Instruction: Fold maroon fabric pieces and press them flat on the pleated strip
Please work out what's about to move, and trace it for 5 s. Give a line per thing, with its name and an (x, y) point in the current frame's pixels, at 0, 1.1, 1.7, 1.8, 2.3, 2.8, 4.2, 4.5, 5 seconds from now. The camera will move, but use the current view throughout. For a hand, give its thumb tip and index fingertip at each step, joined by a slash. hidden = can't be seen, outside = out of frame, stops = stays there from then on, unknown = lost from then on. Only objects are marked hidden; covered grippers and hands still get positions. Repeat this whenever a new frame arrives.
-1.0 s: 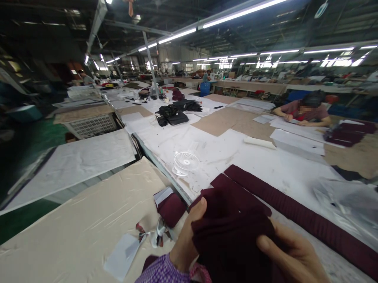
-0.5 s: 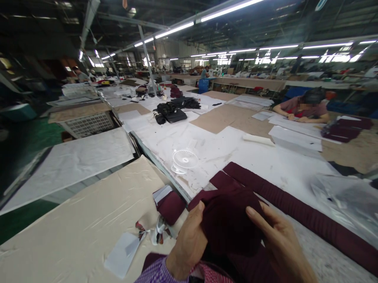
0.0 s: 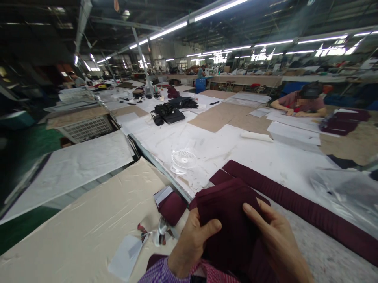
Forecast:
stack of maroon fabric pieces: (229, 222) (226, 230) (229, 224) (228, 220) (231, 229) (228, 231) (222, 235) stops
left hand: (222, 222)/(223, 199) (218, 213)/(221, 199) (221, 208)/(224, 199) (222, 206)/(225, 197) (207, 195)/(224, 193) (203, 198)/(216, 188) (222, 226)/(225, 207) (223, 227)/(226, 209) (220, 225)/(221, 204)
right hand: (243, 204)/(237, 193) (247, 222)/(247, 203) (243, 223)/(236, 205) (242, 221)/(236, 203) (244, 220)/(236, 205) (239, 219)/(235, 204) (239, 223)/(241, 230) (237, 223)/(244, 233) (236, 225)/(246, 233)

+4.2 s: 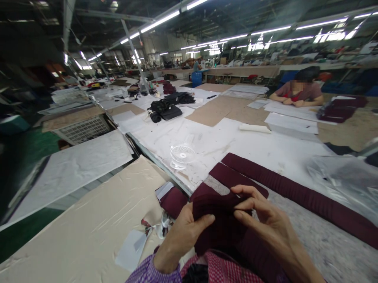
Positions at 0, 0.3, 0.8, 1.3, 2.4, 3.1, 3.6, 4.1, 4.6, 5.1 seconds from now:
stack of maroon fabric pieces: (219, 222) (218, 221) (217, 220) (218, 219) (299, 227) (263, 195) (262, 197) (262, 199) (260, 197) (260, 195)
left hand: (218, 214)/(221, 196) (219, 214)/(223, 197) (217, 213)/(218, 193) (214, 211)/(213, 192) (211, 188)/(206, 181) stops
right hand: (235, 210)/(237, 217) (233, 210)/(240, 219) (232, 212)/(242, 219) (239, 215)/(237, 214) (296, 217)/(298, 220) (257, 185)/(258, 188) (256, 185)/(258, 187) (257, 185)/(259, 184) (257, 185)/(259, 183) (256, 183)/(259, 179)

